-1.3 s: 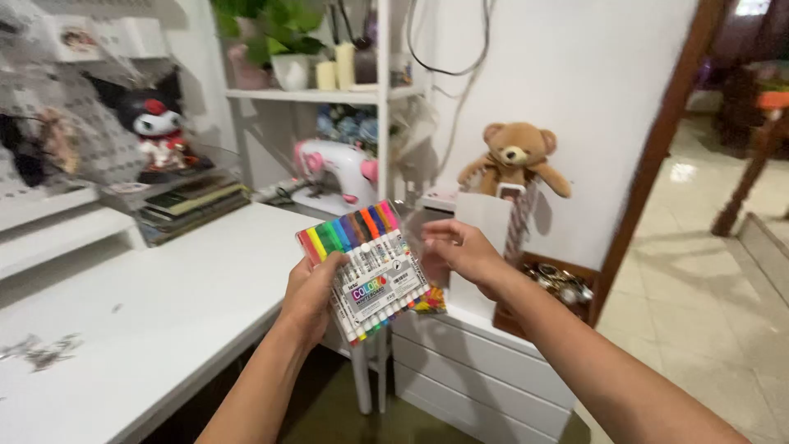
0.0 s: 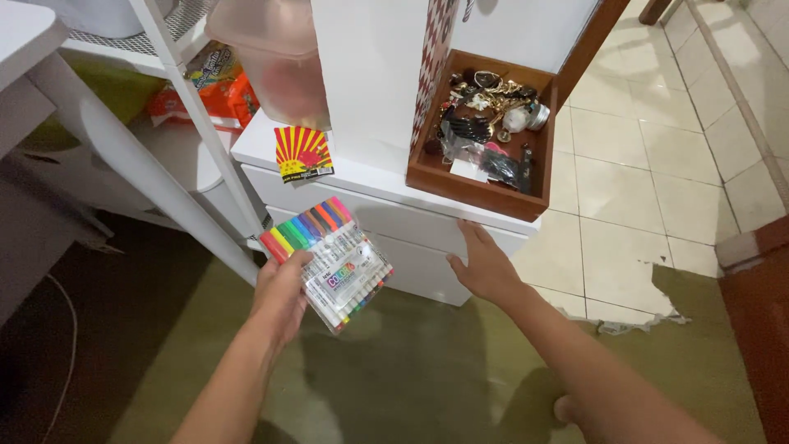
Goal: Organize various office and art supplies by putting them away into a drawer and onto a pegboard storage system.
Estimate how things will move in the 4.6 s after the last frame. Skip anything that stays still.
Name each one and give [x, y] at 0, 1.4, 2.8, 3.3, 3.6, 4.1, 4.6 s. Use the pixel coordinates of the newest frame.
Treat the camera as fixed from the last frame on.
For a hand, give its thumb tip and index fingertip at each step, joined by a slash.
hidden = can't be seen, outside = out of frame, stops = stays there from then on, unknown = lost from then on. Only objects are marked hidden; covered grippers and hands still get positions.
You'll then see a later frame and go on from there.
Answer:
pack of colored markers: [328, 263] [394, 287] [469, 253] [476, 257] [481, 246] [471, 226] [471, 226]
white drawer: [382, 222] [374, 255] [374, 255] [374, 255] [374, 255] [375, 251] [375, 234]
left hand: [307, 253]/[307, 245] [365, 276]/[325, 268] [420, 265]/[412, 254] [431, 282]/[420, 258] [439, 281]/[419, 253] [397, 320]/[403, 305] [394, 266]/[409, 258]
right hand: [451, 258]/[463, 220] [448, 310]/[444, 301] [493, 274]/[486, 260] [496, 274]/[490, 270] [484, 274]/[481, 255] [462, 326]/[462, 316] [469, 287]/[470, 274]

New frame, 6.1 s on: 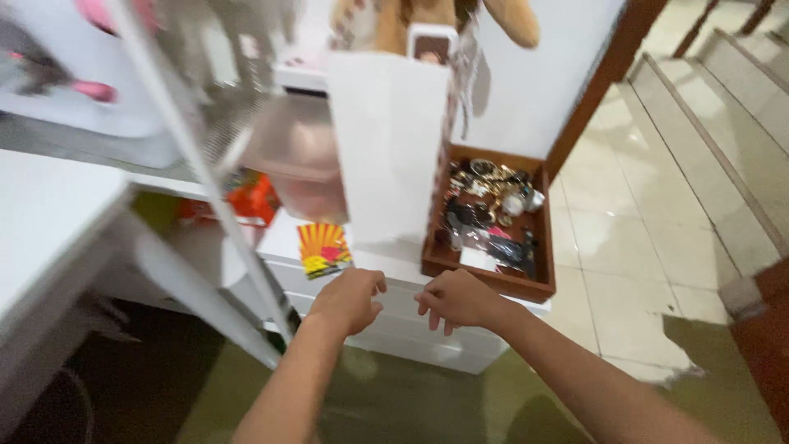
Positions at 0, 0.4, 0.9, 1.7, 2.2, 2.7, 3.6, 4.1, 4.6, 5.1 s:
left hand: [378, 308]/[379, 291] [231, 312]/[236, 296] outside unknown
right hand: [417, 296]/[427, 317] [333, 312]/[346, 327] outside unknown

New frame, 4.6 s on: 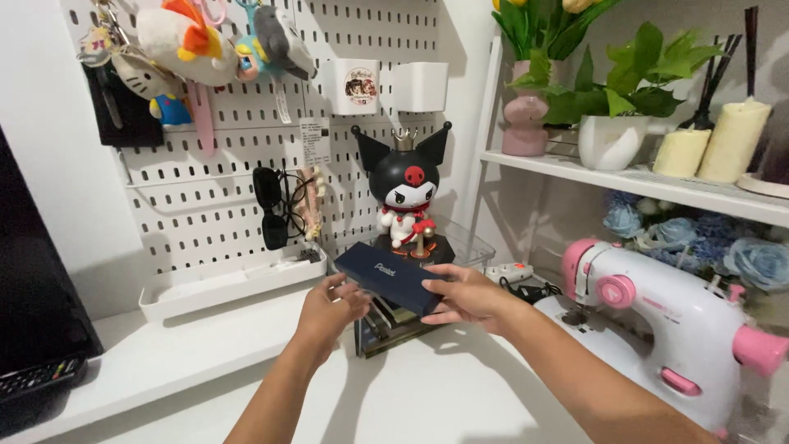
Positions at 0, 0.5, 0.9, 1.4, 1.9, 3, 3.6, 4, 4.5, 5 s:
dark blue Pentel box: [390, 276] [379, 256] [374, 261] [372, 259] [373, 250] stops
left hand: [359, 294]/[344, 278] [364, 289]/[362, 275] [366, 291]/[366, 279] [374, 295]/[371, 277] [371, 297]/[370, 288] outside outside outside outside outside
right hand: [428, 283]/[423, 274] [403, 256]/[405, 253] [397, 274]/[397, 261] [402, 269]/[400, 273] [403, 271]/[402, 275] [307, 441]/outside outside outside outside outside

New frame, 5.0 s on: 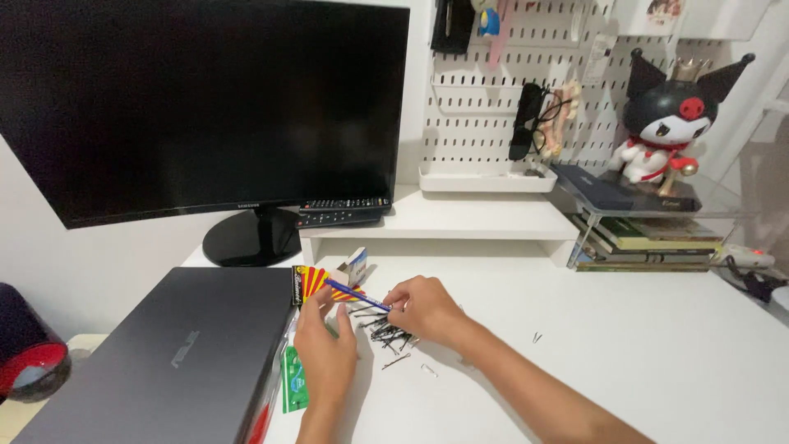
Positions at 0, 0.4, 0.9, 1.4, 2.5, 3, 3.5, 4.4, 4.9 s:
blue pen: [361, 297] [410, 223] [551, 79] outside outside outside stops
left hand: [340, 305]/[328, 289] [400, 208]/[397, 202] [564, 49]/[560, 51] outside outside outside outside [324, 284]/[326, 277] [297, 326]/[301, 321]
right hand: [393, 317]/[390, 304] [437, 249]/[431, 246] [554, 74]/[552, 87] outside outside outside outside [392, 265]/[382, 269] [359, 329]/[350, 322]

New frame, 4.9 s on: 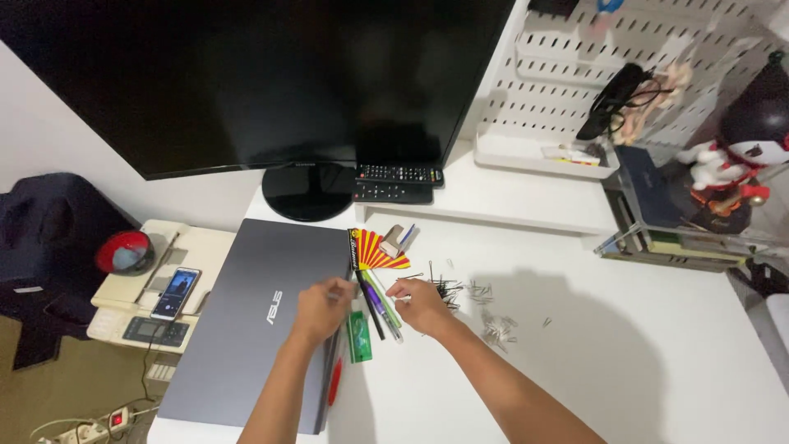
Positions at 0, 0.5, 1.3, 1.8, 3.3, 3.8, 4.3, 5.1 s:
white stylus pen: [383, 296] [383, 296] [435, 290] [664, 207] outside outside outside outside
left hand: [347, 297]/[350, 291] [350, 307]/[354, 301] [419, 270]/[411, 265] [696, 141]/[688, 147] outside outside outside outside
right hand: [399, 303]/[391, 294] [396, 317]/[399, 307] [461, 334]/[471, 319] [659, 203]/[652, 216] outside outside outside outside

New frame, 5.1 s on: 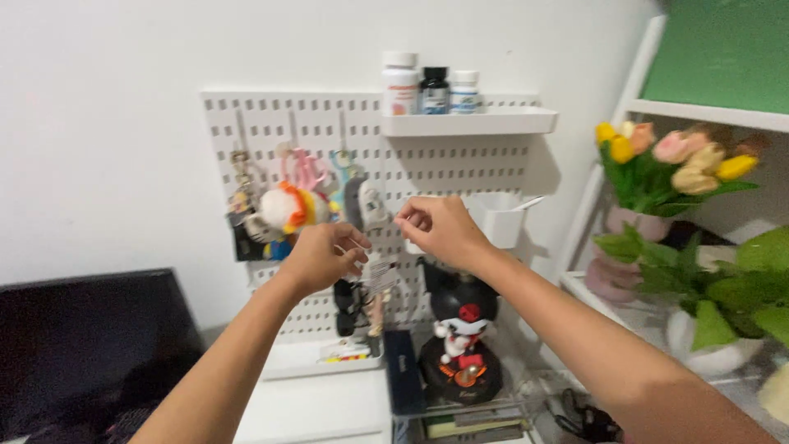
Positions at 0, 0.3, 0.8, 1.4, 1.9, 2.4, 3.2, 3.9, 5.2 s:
light green pen: hidden hidden outside outside outside outside outside [291, 403] [537, 188]
left hand: [358, 256]/[365, 250] [256, 301]/[256, 297] outside/[64, 436] outside outside outside outside [311, 390]/[322, 381] [449, 227]/[456, 224]
right hand: [400, 224]/[403, 224] [280, 282]/[285, 282] [107, 407]/[120, 409] outside outside outside outside [304, 372]/[302, 367] [563, 178]/[556, 175]

